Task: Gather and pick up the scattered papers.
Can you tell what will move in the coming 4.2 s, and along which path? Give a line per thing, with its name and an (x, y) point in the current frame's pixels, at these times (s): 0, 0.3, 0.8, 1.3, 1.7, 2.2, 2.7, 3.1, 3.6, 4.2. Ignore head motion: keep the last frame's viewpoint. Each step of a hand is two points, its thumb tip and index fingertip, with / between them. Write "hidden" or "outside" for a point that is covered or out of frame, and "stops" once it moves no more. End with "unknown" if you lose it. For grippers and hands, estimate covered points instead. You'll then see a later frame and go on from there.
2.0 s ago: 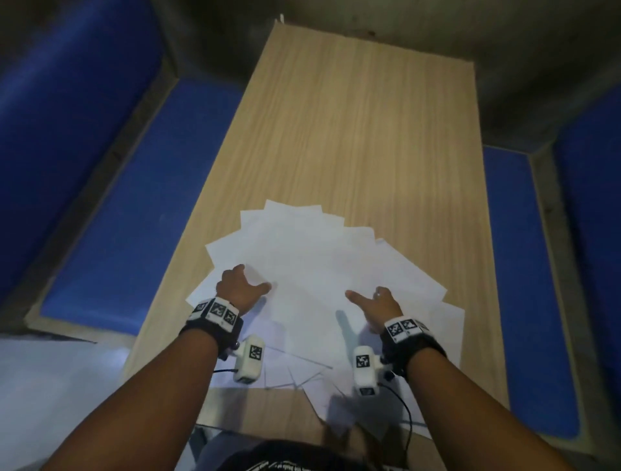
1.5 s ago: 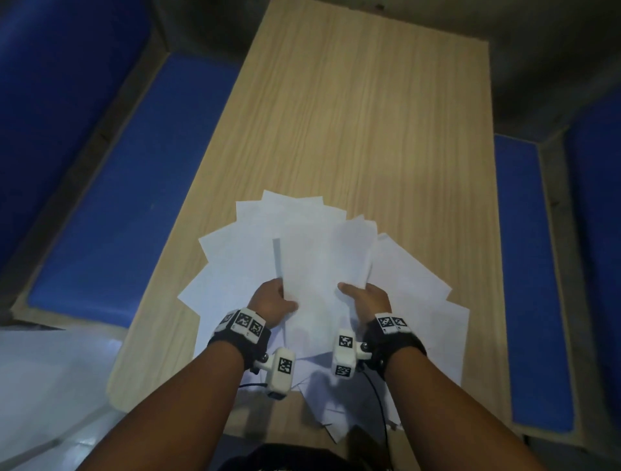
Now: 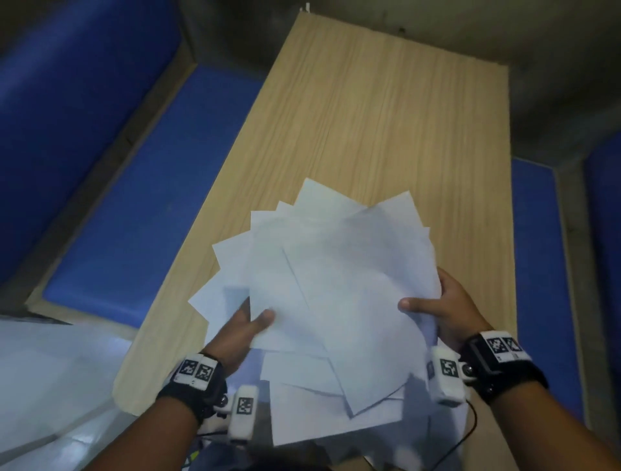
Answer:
stack of white paper sheets: (344, 301) (363, 279) (355, 290) (340, 312) (338, 338) (338, 338) (331, 347) (346, 337) (341, 313) (358, 260)
left hand: (276, 309)/(273, 291) (228, 274)/(273, 275) (284, 287)/(297, 287) (280, 343)/(275, 344) (280, 335)/(274, 335) (278, 328)/(278, 308) (280, 318)/(267, 302) (280, 327)/(291, 299) (302, 323)/(306, 283) (294, 275)/(300, 234)
right hand: (400, 307)/(404, 270) (411, 311)/(427, 285) (412, 321)/(434, 288) (406, 318)/(421, 337) (388, 340)/(407, 352) (376, 336)/(398, 348) (371, 364)/(391, 367) (384, 323)/(386, 320) (361, 321)/(375, 312) (414, 286)/(410, 272)

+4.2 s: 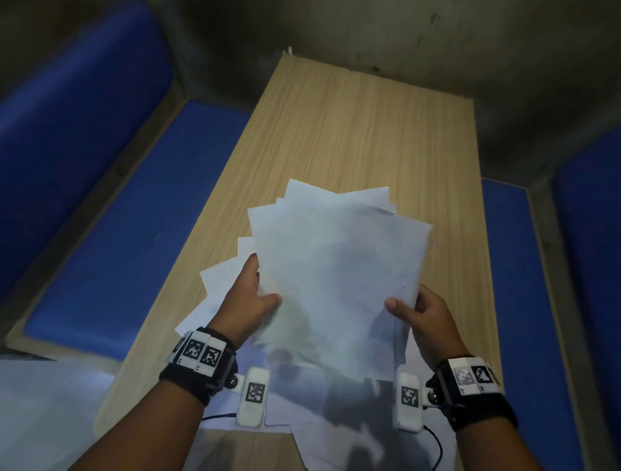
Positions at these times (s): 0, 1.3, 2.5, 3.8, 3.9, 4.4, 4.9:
stack of white paper sheets: (338, 282) (341, 332) (321, 345) (352, 268) (353, 273) (345, 302) (342, 312)
left hand: (278, 298)/(282, 259) (285, 357)/(285, 337) (292, 343)/(287, 314) (306, 282)/(295, 245) (304, 280)/(299, 255) (304, 302)/(302, 278) (299, 312)/(300, 299)
right hand: (389, 304)/(388, 291) (409, 293)/(411, 292) (332, 292)/(345, 273) (390, 295)/(409, 263) (395, 297)/(406, 271) (373, 316)/(393, 294) (372, 317)/(388, 305)

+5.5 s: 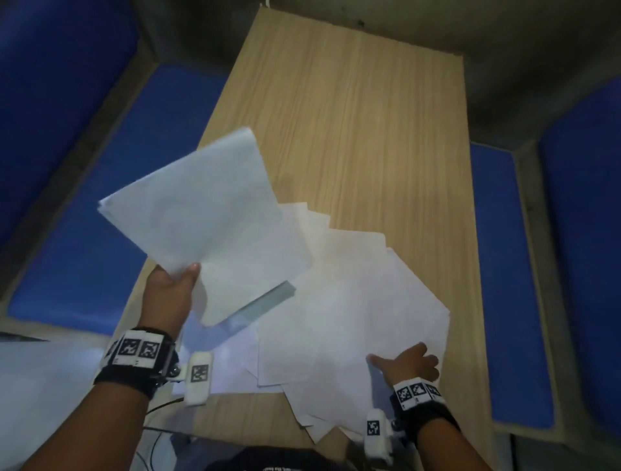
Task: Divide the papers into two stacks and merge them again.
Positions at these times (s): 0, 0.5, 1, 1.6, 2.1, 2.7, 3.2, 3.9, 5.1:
stack of white paper sheets: (209, 223) (149, 242) (132, 247) (151, 257) (146, 255) (133, 261) (153, 257) (181, 250) (338, 257)
bunch of loose white sheets: (364, 330) (362, 331) (313, 317) (302, 303) (307, 308) (307, 336) (308, 339) (340, 242) hidden
left hand: (195, 263)/(194, 270) (144, 281)/(143, 306) (126, 284)/(126, 303) (138, 292)/(137, 292) (133, 294)/(133, 293) (125, 301)/(128, 302) (136, 296)/(137, 300) (161, 277)/(159, 276) (301, 276)/(278, 239)
right hand: (366, 356)/(418, 351) (389, 352)/(409, 340) (332, 276)/(318, 247) (328, 277)/(327, 237) (337, 264)/(334, 256) (330, 321)/(317, 263) (331, 311)/(318, 280) (375, 233)/(372, 225) (359, 275)/(373, 258)

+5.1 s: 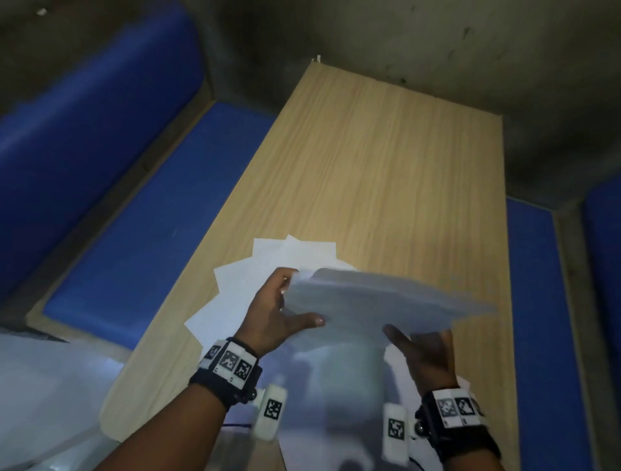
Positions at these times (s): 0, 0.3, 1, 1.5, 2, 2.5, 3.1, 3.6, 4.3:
stack of white paper sheets: (364, 306) (359, 304) (355, 308) (202, 226) (125, 251) (86, 251) (47, 251) (80, 258) (167, 260)
bunch of loose white sheets: (267, 282) (267, 282) (267, 282) (267, 282) (272, 290) (273, 252) (232, 333) (234, 333) (330, 218)
left hand: (325, 321)/(306, 280) (326, 316)/(315, 296) (314, 324)/(312, 310) (202, 265)/(204, 265) (133, 285)/(122, 295) (111, 289)/(97, 292) (68, 304)/(66, 304) (102, 302)/(101, 308) (164, 281)/(156, 271)
right hand: (383, 327)/(399, 311) (385, 322)/(399, 302) (373, 328)/(381, 312) (324, 311)/(357, 302) (300, 319)/(333, 300) (317, 267)/(329, 258) (279, 336)/(314, 304) (288, 337)/(301, 318) (384, 251)/(387, 236)

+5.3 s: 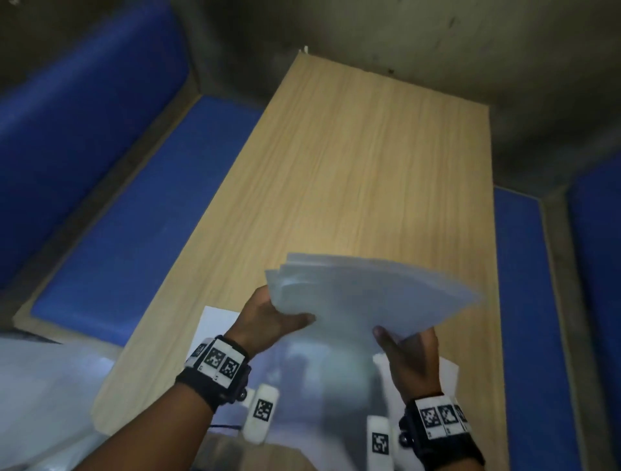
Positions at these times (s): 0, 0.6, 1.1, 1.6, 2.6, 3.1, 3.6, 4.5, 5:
stack of white paper sheets: (359, 299) (350, 310) (225, 253) (163, 271) hidden hidden (145, 289) (182, 273) (179, 259)
bunch of loose white sheets: (325, 393) (325, 393) (325, 393) (324, 384) (359, 343) (353, 404) (359, 427) (366, 406) (364, 400)
left hand: (313, 317)/(308, 291) (318, 320)/(312, 305) (211, 272)/(197, 271) (163, 317)/(154, 288) unknown
right hand: (377, 334)/(396, 305) (373, 333)/(386, 310) (353, 381)/(385, 352) (346, 359)/(328, 308) (396, 301)/(396, 292) (367, 357)/(344, 339) (377, 375)/(347, 353) (394, 350)/(376, 346) (401, 347)/(391, 350)

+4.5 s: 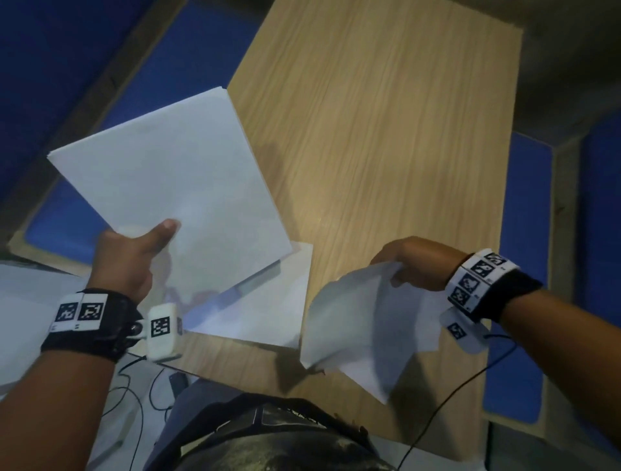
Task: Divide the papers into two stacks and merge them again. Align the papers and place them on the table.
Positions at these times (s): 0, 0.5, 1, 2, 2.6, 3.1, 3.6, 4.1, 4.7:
stack of white paper sheets: (180, 194) (175, 179) (191, 144) (234, 207) (332, 279) (375, 221) (365, 242) (357, 243) (357, 250)
bunch of loose white sheets: (369, 325) (366, 319) (243, 301) (423, 219) hidden hidden hidden hidden hidden
left hand: (167, 219)/(157, 227) (164, 206)/(156, 200) (178, 166)/(166, 164) (220, 210)/(210, 198) (300, 240)/(298, 253) (322, 234)/(312, 199) (320, 235)/(313, 213) (322, 239)/(313, 217) (314, 253)/(315, 238)
right hand: (395, 281)/(378, 277) (403, 279)/(392, 282) (285, 271)/(280, 241) (462, 247)/(466, 234) (355, 300)/(370, 278) (407, 253)/(412, 246) (390, 267)/(409, 246) (379, 265)/(408, 246) (377, 278)/(392, 263)

